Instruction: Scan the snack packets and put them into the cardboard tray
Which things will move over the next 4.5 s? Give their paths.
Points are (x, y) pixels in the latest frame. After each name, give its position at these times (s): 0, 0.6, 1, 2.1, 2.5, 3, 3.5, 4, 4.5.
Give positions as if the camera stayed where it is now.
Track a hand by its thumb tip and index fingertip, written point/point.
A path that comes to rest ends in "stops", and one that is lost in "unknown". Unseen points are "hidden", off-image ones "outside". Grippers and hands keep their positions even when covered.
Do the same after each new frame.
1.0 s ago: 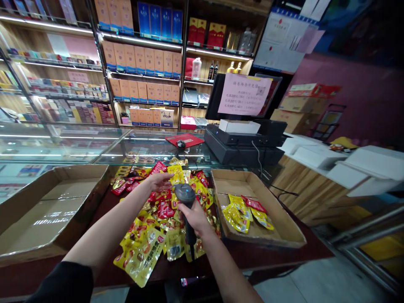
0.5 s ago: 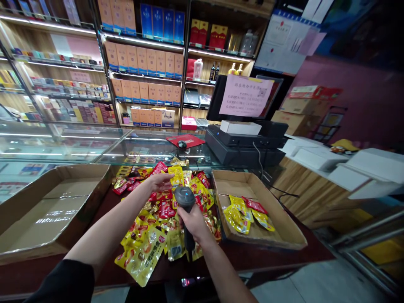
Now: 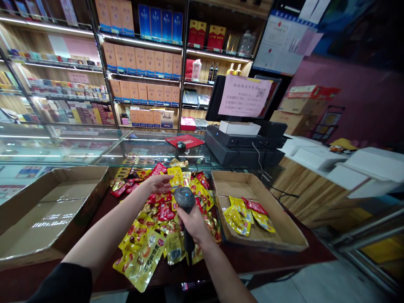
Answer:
handheld barcode scanner: (186, 210) (203, 197) (239, 196) (193, 197) (180, 196) (181, 196) (194, 192) (206, 196) (204, 209)
small yellow snack packet: (175, 177) (181, 183) (210, 182) (266, 217) stops
red snack packet: hidden hidden hidden hidden hidden (165, 194) (174, 184) (186, 180) (188, 175)
left hand: (175, 177)/(171, 178) (179, 182)/(176, 182) (210, 181)/(210, 180) (163, 181)/(163, 181) (154, 193)/(154, 189) (164, 204)/(165, 193) (177, 180)/(174, 183) (188, 178)/(186, 177) (191, 175)/(188, 174)
right hand: (178, 209)/(179, 214) (196, 193)/(195, 188) (232, 190)/(228, 185) (186, 192)/(184, 188) (174, 191)/(173, 190) (174, 192)/(172, 190) (188, 187)/(186, 184) (200, 190)/(199, 186) (193, 205)/(194, 207)

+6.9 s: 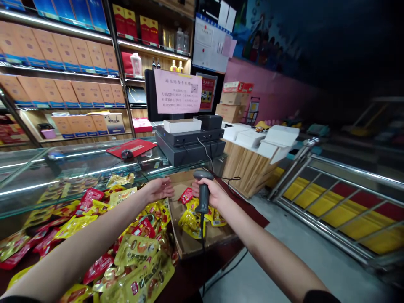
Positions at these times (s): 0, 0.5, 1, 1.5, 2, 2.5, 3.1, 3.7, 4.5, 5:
handheld barcode scanner: (204, 189) (158, 210) (116, 241) (111, 244) (108, 242) (125, 240) (122, 254) (121, 256) (139, 226) (170, 206)
red snack packet: (100, 267) (100, 267) (93, 258) (93, 256) (100, 244) (113, 209) (116, 199) (116, 197) (121, 205) (158, 193)
left hand: (169, 179)/(171, 181) (111, 205)/(118, 204) (66, 251)/(81, 246) (76, 246)/(89, 243) (92, 238)/(99, 230) (110, 206)/(106, 205) (112, 195)/(108, 194) (111, 194)/(107, 193) (115, 201)/(112, 201) (154, 186)/(157, 187)
right hand: (198, 183)/(196, 182) (150, 206)/(147, 204) (103, 239)/(105, 238) (97, 244)/(96, 242) (93, 242)/(90, 237) (105, 243)/(110, 233) (102, 257)/(109, 254) (100, 258)/(106, 254) (127, 223)/(129, 221) unknown

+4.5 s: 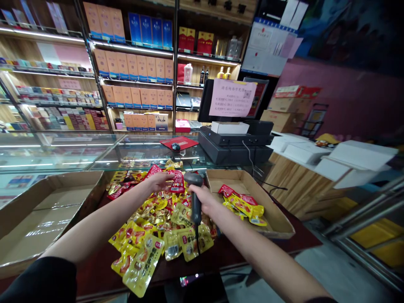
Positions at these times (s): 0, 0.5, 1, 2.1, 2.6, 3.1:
handheld barcode scanner: (196, 195) (219, 189) (241, 182) (186, 188) (183, 182) (185, 189)
red snack packet: (176, 181) (204, 180) (218, 190) stops
gold foil snack packet: hidden hidden hidden (166, 191) (166, 182) (165, 193)
left hand: (177, 175)/(174, 175) (205, 172)/(208, 173) unknown

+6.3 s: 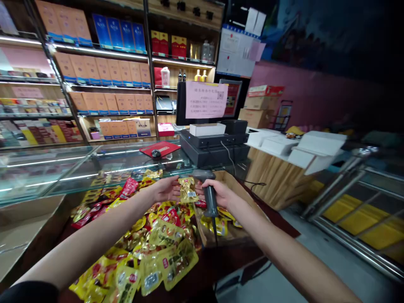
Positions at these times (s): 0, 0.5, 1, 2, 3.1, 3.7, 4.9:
handheld barcode scanner: (208, 192) (230, 191) (171, 197) (158, 203) (171, 202) (167, 214) (159, 223)
gold foil snack packet: (187, 189) (215, 201) stops
gold foil snack packet: hidden hidden hidden (145, 204) hidden (151, 189) (152, 187)
left hand: (181, 176)/(183, 184) (195, 176)/(196, 183) (130, 188)/(134, 194) (138, 213)/(140, 199) unknown
right hand: (203, 187)/(201, 184) (225, 187)/(222, 183) (161, 195)/(161, 193) (151, 200)/(151, 199) (165, 199)/(163, 195) (158, 211)/(159, 207) (148, 221)/(150, 224)

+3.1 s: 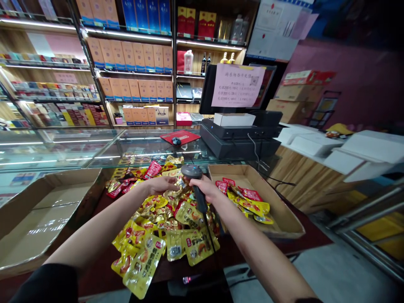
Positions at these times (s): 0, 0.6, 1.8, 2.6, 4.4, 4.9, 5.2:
handheld barcode scanner: (196, 187) (192, 197) (185, 204) (233, 188) (166, 188) (186, 183) (188, 196)
gold foil snack packet: hidden (174, 174) (175, 171) (210, 188) (242, 193) stops
small yellow snack packet: hidden hidden hidden hidden (148, 185) (170, 188) (173, 169)
right hand: (191, 183)/(188, 180) (184, 193)/(183, 190) (174, 200)/(176, 204) (223, 182)/(220, 178) (160, 183)/(161, 181) (178, 179)/(178, 176) (177, 192)/(179, 187)

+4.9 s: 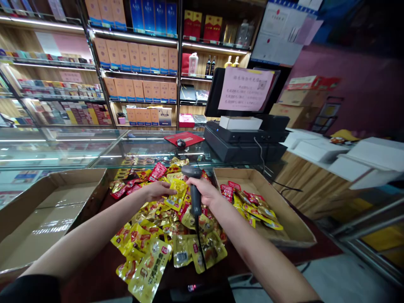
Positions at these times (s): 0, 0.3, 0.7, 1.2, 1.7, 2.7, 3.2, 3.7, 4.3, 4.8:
handheld barcode scanner: (194, 188) (198, 201) (189, 211) (186, 213) (187, 212) (233, 193) (274, 194) (208, 183) (192, 180) (187, 189)
small yellow snack packet: (177, 192) (180, 172) (180, 171) (178, 172) (179, 173) (208, 186) (236, 199) stops
pale gold snack packet: (180, 177) (180, 177) (180, 177) (180, 177) (180, 177) (180, 177) (180, 177) (180, 177) (175, 179) (167, 187)
left hand: (177, 193)/(171, 191) (183, 177)/(178, 175) (182, 176)/(178, 174) (179, 177)/(173, 174) (180, 177)/(175, 174) (202, 174)/(208, 182) (233, 173)/(234, 182) (169, 170)/(173, 176) (168, 171)/(173, 176) (166, 188)/(167, 183)
right hand: (187, 183)/(185, 179) (187, 197)/(188, 191) (177, 209)/(180, 212) (176, 210)/(178, 215) (177, 210)/(179, 214) (224, 188)/(222, 183) (263, 186)/(260, 181) (200, 178)/(198, 175) (186, 177)/(186, 175) (179, 186)/(177, 183)

